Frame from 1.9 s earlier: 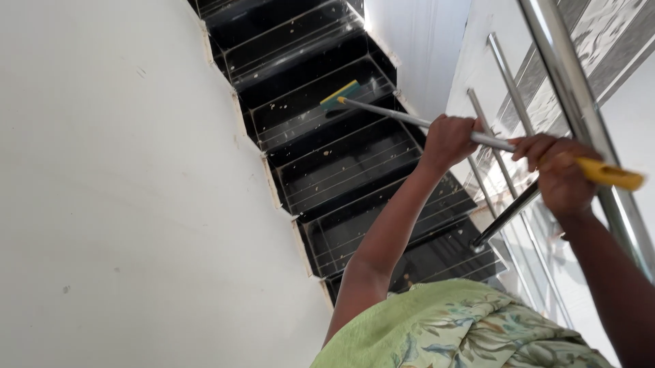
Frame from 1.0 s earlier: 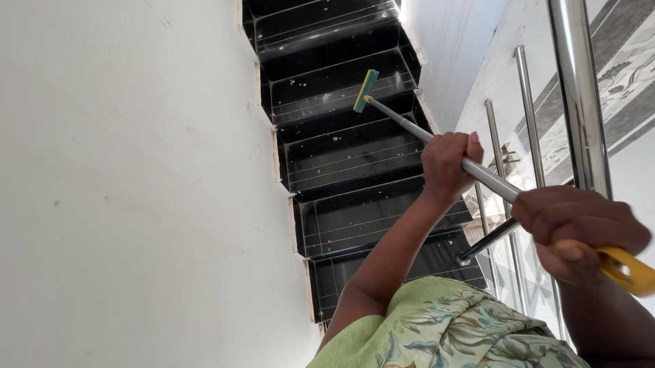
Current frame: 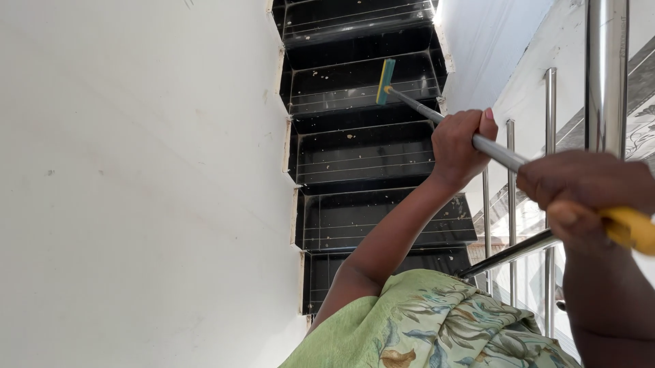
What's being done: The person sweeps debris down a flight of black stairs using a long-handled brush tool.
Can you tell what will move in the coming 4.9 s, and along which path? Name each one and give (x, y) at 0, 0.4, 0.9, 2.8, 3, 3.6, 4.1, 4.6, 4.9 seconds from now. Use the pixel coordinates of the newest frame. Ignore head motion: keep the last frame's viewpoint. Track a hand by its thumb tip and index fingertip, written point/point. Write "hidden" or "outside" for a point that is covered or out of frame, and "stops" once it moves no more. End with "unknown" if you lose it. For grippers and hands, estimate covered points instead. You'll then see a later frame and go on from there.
long-handled brush with green and yellow head: (426, 111) (414, 125) (392, 179) (415, 43) (420, 52) (419, 148) (410, 151) (401, 145) (396, 151)
left hand: (487, 113)/(479, 136) (469, 113)/(461, 134) (460, 178)/(449, 194) (427, 48)/(423, 52) (441, 46)/(431, 43) (447, 221)/(431, 223) (437, 221)/(419, 224) (423, 201)/(403, 207) (434, 183)/(414, 194)
right hand: (555, 194)/(565, 214) (514, 164)/(530, 179) (519, 256)/(544, 264) (366, 31)/(376, 43) (417, 36)/(416, 35) (402, 254)/(420, 256) (388, 262)/(408, 265) (371, 240)/(386, 244) (394, 289)/(414, 285)

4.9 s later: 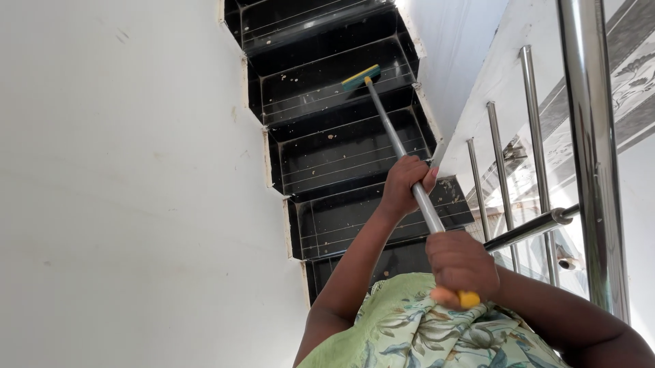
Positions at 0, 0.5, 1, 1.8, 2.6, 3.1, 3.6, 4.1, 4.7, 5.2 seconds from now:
long-handled brush with green and yellow head: (395, 141) (405, 119) (436, 126) (430, 164) (389, 152) (392, 143) (424, 112) (411, 133) (417, 134) (421, 145)
left hand: (439, 166)/(420, 181) (456, 133)/(440, 148) (545, 151)/(516, 158) (528, 148)/(520, 149) (421, 84)/(406, 115) (410, 132)/(405, 149) (455, 98)/(438, 110) (470, 192)/(455, 197) (474, 188)/(461, 195) (475, 206)/(463, 209)
right hand: (429, 288)/(448, 279) (507, 208)/(497, 222) (618, 160)/(586, 182) (574, 144)/(559, 160) unknown

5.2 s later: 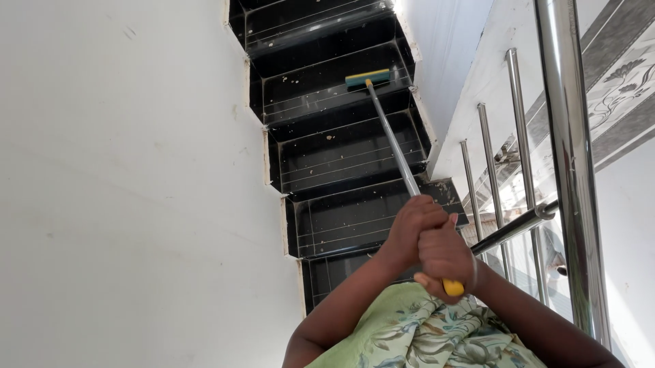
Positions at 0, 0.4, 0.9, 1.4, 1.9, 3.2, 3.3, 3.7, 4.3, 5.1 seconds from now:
long-handled brush with green and yellow head: (399, 157) (391, 156) (379, 140) (382, 155) (371, 147) (364, 152) (370, 156) (367, 164) (358, 166) (354, 159)
left hand: (451, 221)/(440, 223) (443, 209)/(429, 217) (427, 194)/(419, 194) (433, 207)/(420, 216) (417, 199)/(405, 209) (424, 206)/(410, 214) (427, 215)/(414, 221) (430, 224)/(415, 232) (423, 218)/(412, 225) (418, 208)/(406, 216)
right hand: (423, 267)/(441, 270) (414, 259)/(431, 262) (398, 234)/(414, 237) (403, 256)/(422, 258) (385, 252)/(403, 251) (388, 256)/(407, 259) (390, 269)/(414, 269) (394, 292)/(419, 283) (405, 276)/(421, 276) (398, 264)/(416, 263)

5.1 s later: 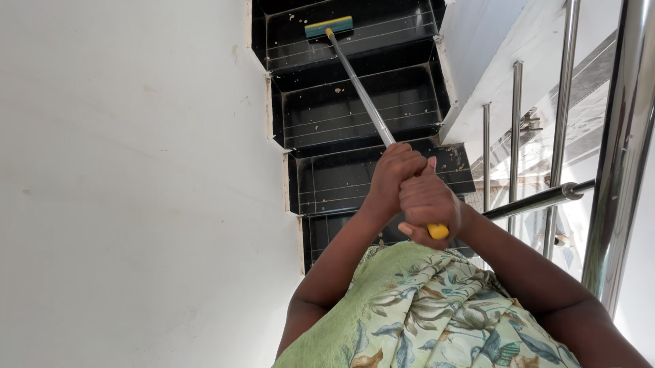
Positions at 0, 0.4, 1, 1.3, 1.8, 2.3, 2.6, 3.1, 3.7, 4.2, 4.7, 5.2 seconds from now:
long-handled brush with green and yellow head: (372, 111) (392, 111) (439, 108) (390, 114) (378, 119) (420, 109) (371, 113) (381, 114) (416, 112) (344, 128) (408, 119) (388, 120)
left hand: (436, 171)/(422, 178) (459, 175)/(442, 185) (498, 187)/(480, 191) (454, 177)/(439, 184) (456, 179)/(440, 189) (477, 181)/(457, 191) (435, 173)/(421, 181) (459, 178)/(440, 189) (472, 184)/(454, 192) (422, 188)/(408, 190) (473, 195)/(457, 199) (454, 187)/(438, 194)
right hand: (410, 227)/(429, 227) (430, 234)/(451, 235) (458, 237)/(478, 242) (423, 236)/(443, 236) (434, 240)/(452, 240) (437, 240)/(455, 243) (405, 235)/(422, 233) (433, 239)/(451, 240) (428, 244)/(447, 247) (400, 243)/(417, 241) (442, 253)/(459, 256) (420, 249)/(439, 252)

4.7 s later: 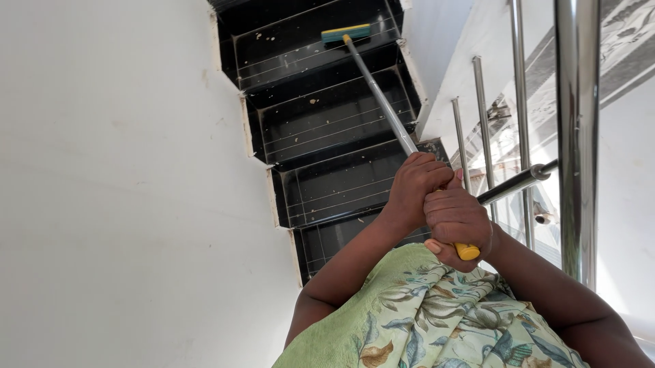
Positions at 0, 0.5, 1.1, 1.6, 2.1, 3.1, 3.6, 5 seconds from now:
long-handled brush with green and yellow head: (392, 117) (374, 118) (355, 128) (392, 121) (321, 141) (403, 125) (345, 140) (322, 133)
left hand: (458, 186)/(443, 190) (439, 179)/(425, 187) (441, 190)/(427, 197) (465, 194)/(453, 197) (409, 193)/(396, 195) (459, 194)/(442, 201) (419, 196)/(406, 200) (399, 185)/(387, 191)
right hand: (431, 241)/(448, 242) (410, 239)/(428, 240) (424, 248)/(440, 249) (436, 254)/(453, 255) (394, 254)/(408, 248) (423, 260)/(444, 260) (408, 260)/(426, 253) (383, 245)/(400, 239)

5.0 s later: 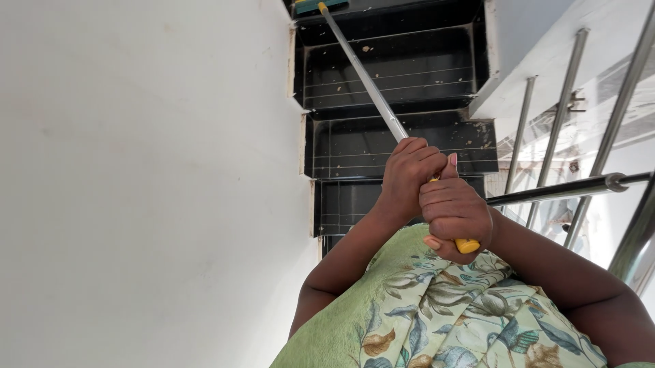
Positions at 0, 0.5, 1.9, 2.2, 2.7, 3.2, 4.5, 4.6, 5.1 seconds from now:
long-handled brush with green and yellow head: (378, 99) (494, 86) (491, 56) (483, 79) (471, 73) (488, 81) (521, 71) (520, 71) (491, 72)
left hand: (453, 170)/(438, 175) (536, 187)/(519, 190) (532, 107)/(504, 125) (520, 125)/(493, 141) (515, 118)/(489, 137) (534, 130)/(507, 147) (562, 126)/(526, 144) (559, 125)/(522, 142) (531, 113)/(500, 134)
right hand: (427, 234)/(448, 231) (482, 246)/(497, 247) (528, 202)/(528, 202) (499, 237)/(515, 225) (510, 221)/(514, 218) (539, 241)/(537, 239) (561, 234)/(554, 231) (556, 232)/(554, 230) (520, 219)/(527, 214)

